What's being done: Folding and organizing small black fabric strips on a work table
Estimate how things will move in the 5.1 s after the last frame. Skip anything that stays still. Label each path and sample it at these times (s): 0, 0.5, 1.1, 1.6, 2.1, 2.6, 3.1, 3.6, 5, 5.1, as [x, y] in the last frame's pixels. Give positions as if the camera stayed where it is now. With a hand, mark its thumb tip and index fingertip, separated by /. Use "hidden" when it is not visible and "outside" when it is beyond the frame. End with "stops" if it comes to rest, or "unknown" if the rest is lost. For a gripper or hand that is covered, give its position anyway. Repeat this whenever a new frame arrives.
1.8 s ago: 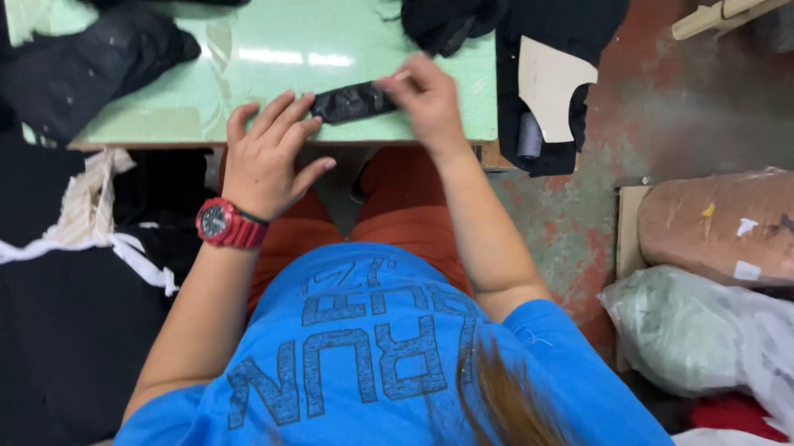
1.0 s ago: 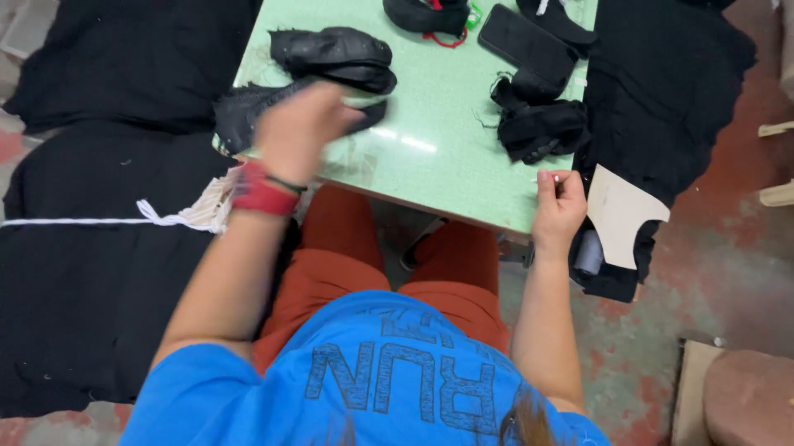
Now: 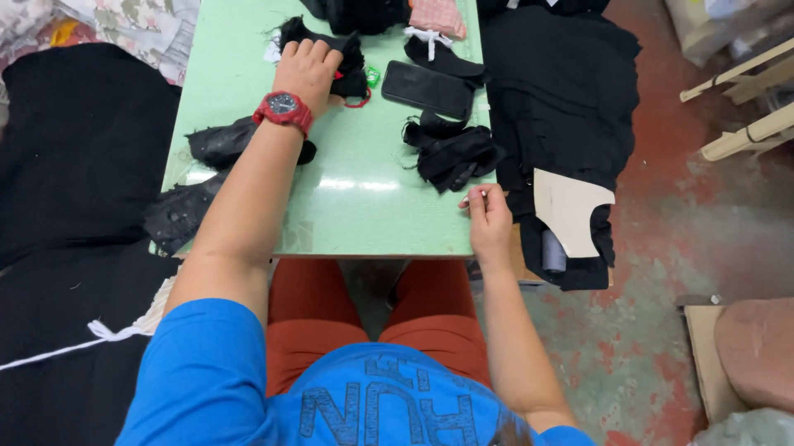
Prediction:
bundle of black fabric strips: [323, 52] [341, 60] [374, 119] [341, 113] [334, 115] hidden hidden hidden [349, 127] [349, 127]
black fabric strip: hidden hidden hidden hidden hidden [372, 232] [375, 233] [373, 235] [411, 226] [434, 219]
small pink and white marking stick: [473, 198] [491, 195] hidden hidden hidden hidden hidden hidden hidden hidden
left hand: [343, 101]/[335, 61] [352, 56]/[339, 62] [365, 109]/[361, 119] [376, 210]/[370, 184] [373, 207]/[368, 180] [367, 240]/[371, 239] [354, 237]/[358, 236] [350, 235]/[339, 239] [392, 218]/[380, 220] [412, 213]/[398, 211]
right hand: [475, 190]/[470, 196] [497, 190]/[484, 188] [411, 138]/[409, 134] [373, 108]/[373, 95] [373, 136]/[372, 133] [410, 239]/[415, 222] [414, 232]/[411, 227] [416, 228]/[420, 229] [446, 231]/[450, 229] [470, 220]/[476, 222]

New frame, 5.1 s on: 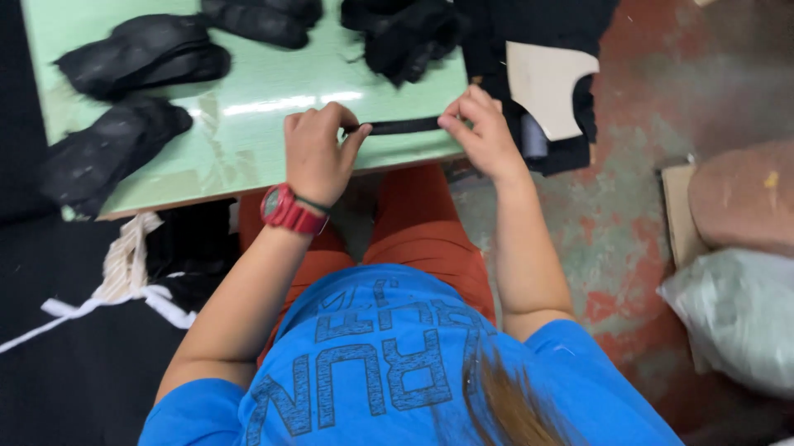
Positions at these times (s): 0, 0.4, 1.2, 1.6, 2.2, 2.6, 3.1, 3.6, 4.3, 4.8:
black fabric strip: [396, 128] [452, 119] [331, 141] [342, 149] [328, 120] [322, 115] [328, 126] [330, 127] [329, 146] [329, 144]
small pink and white marking stick: hidden hidden hidden hidden [412, 105] [406, 95] [373, 118] [368, 115] [307, 143] [304, 149]
left hand: [368, 126]/[351, 125] [459, 125]/[455, 115] [307, 140]/[304, 130] [313, 161]/[305, 152] [287, 101]/[277, 127] [365, 143]/[355, 107] [375, 170]/[359, 133] [378, 171]/[360, 131] [302, 193]/[296, 165] [304, 198]/[295, 169]
right hand: [438, 121]/[445, 123] [480, 129]/[480, 134] [367, 129]/[384, 125] [385, 143]/[390, 132] [413, 105]/[399, 81] [402, 95]/[401, 90] [370, 112]/[373, 114] [357, 116]/[375, 121] [301, 140]/[306, 142] [295, 148]/[302, 151]

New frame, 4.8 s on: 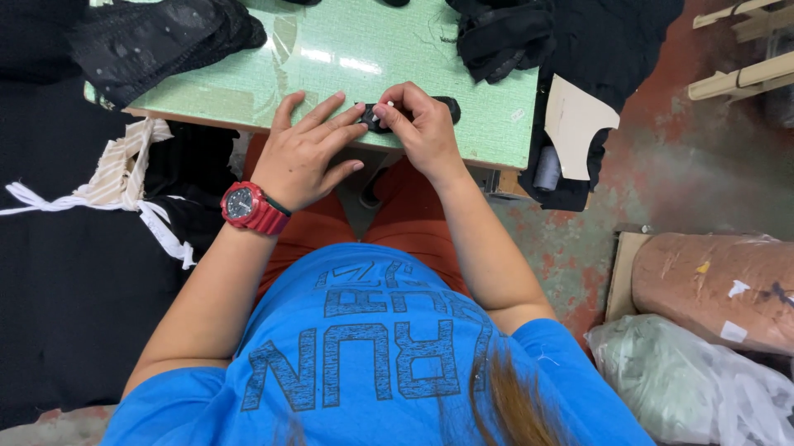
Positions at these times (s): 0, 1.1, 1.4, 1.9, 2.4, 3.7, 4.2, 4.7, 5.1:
black fabric strip: [407, 114] [407, 117] [411, 114] [407, 118] [407, 117] [405, 113] [408, 109] [275, 37] hidden
small pink and white marking stick: [383, 110] [411, 105] [447, 105] [412, 107] hidden [422, 101] [514, 100] [507, 99] [505, 97]
left hand: [361, 159]/[363, 127] [364, 156]/[365, 128] [365, 156]/[365, 129] [364, 157]/[364, 130] [363, 158]/[365, 128] [362, 154]/[363, 129] [392, 104]/[375, 77] [276, 39]/[256, 32] [144, 6]/outside
right hand: [376, 106]/[380, 111] [398, 106]/[420, 113] [440, 99]/[446, 106] [404, 104]/[409, 109] [380, 113]/[403, 118] [412, 98]/[434, 110] [509, 91]/[515, 93] [501, 92]/[506, 93] [494, 93]/[503, 91]

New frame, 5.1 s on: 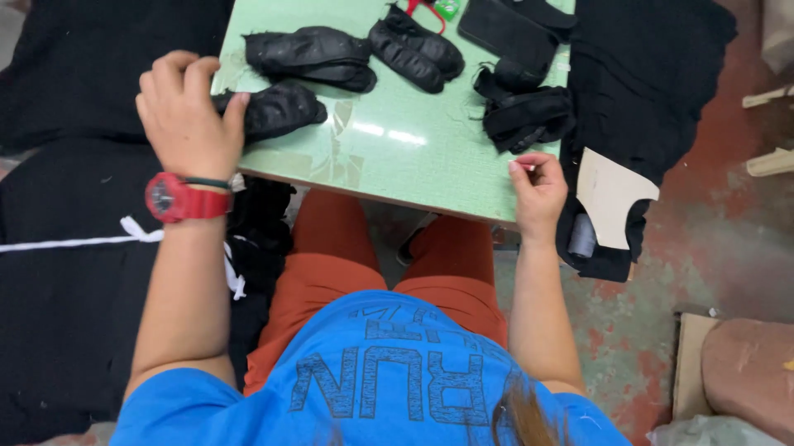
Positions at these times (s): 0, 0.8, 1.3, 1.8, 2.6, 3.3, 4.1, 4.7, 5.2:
black fabric strip: hidden hidden hidden [438, 163] [439, 192] [446, 190] [457, 190] [505, 188] [520, 192]
left hand: [244, 97]/[216, 70] [424, 78]/[429, 62] [435, 61]/[432, 62] [462, 203]/[465, 184] [421, 207]/[417, 184] [422, 179]/[405, 181] [437, 170]/[421, 170] [475, 175]/[482, 164] [567, 210]/[562, 210]
right hand: [513, 162]/[521, 161] [519, 162]/[516, 158] [521, 162]/[516, 157] [532, 180]/[524, 167] [479, 207]/[480, 204] [486, 196]/[492, 205] [486, 197]/[476, 184] [548, 192]/[546, 199] [536, 224]/[525, 227]

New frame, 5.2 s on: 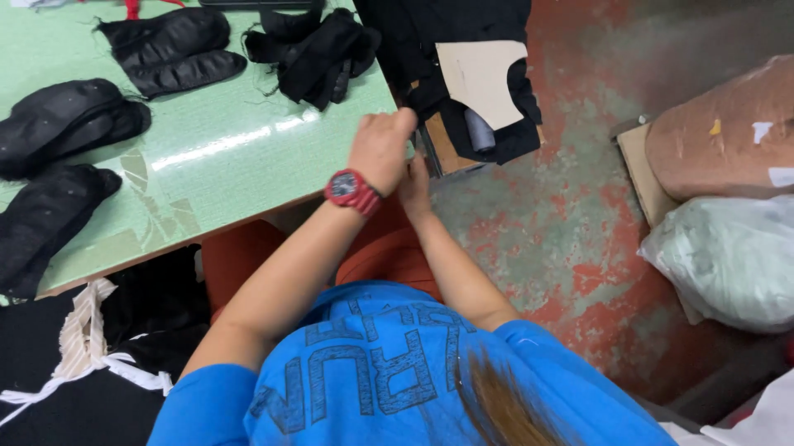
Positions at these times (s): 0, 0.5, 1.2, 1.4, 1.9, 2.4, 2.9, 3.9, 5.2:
black fabric strip: [364, 138] [386, 130] [293, 174] [295, 175] [272, 170] [266, 172] [265, 172] [254, 183] [249, 179]
small pink and white marking stick: hidden hidden hidden hidden hidden [329, 134] [308, 156] [326, 105] [248, 163]
left hand: [412, 131]/[408, 134] [370, 131]/[370, 132] [260, 185]/[249, 173] [260, 193]/[253, 182] [227, 173]/[212, 181] [322, 206]/[301, 165] [319, 204]/[302, 166] [254, 218]/[225, 189] [250, 225]/[223, 197]
right hand: [414, 152]/[407, 160] [412, 135]/[409, 129] [327, 160]/[339, 142] [336, 170]/[338, 147] [320, 147]/[333, 151] [330, 138]/[334, 129] [307, 149]/[309, 154] [333, 109]/[321, 99] [243, 159]/[253, 160]

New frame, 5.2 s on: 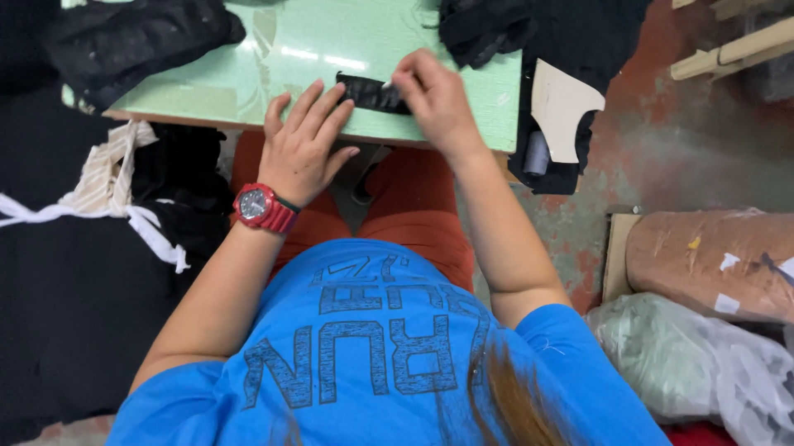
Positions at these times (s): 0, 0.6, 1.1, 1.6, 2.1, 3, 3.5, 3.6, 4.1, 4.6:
black fabric strip: [385, 98] [383, 94] [382, 93] [386, 86] [391, 86] [378, 88] [390, 98] [391, 98] [162, 32] hidden
small pink and white marking stick: [395, 82] [403, 86] [409, 89] [468, 58] [491, 72] [399, 76] [510, 71] [508, 70] stops
left hand: [356, 142]/[350, 102] [355, 139]/[350, 101] [354, 140]/[348, 105] [360, 144]/[351, 103] [402, 89]/[394, 72] [416, 129]/[405, 94] [410, 81]/[393, 57] [419, 97]/[400, 76] [187, 6]/[167, 2] outside
right hand: [395, 75]/[399, 81] [365, 83]/[383, 85] [408, 81]/[420, 90] [476, 45]/[461, 57] [482, 74]/[488, 70] [392, 71]/[411, 79] [513, 66]/[505, 79] [508, 64]/[501, 81] stops

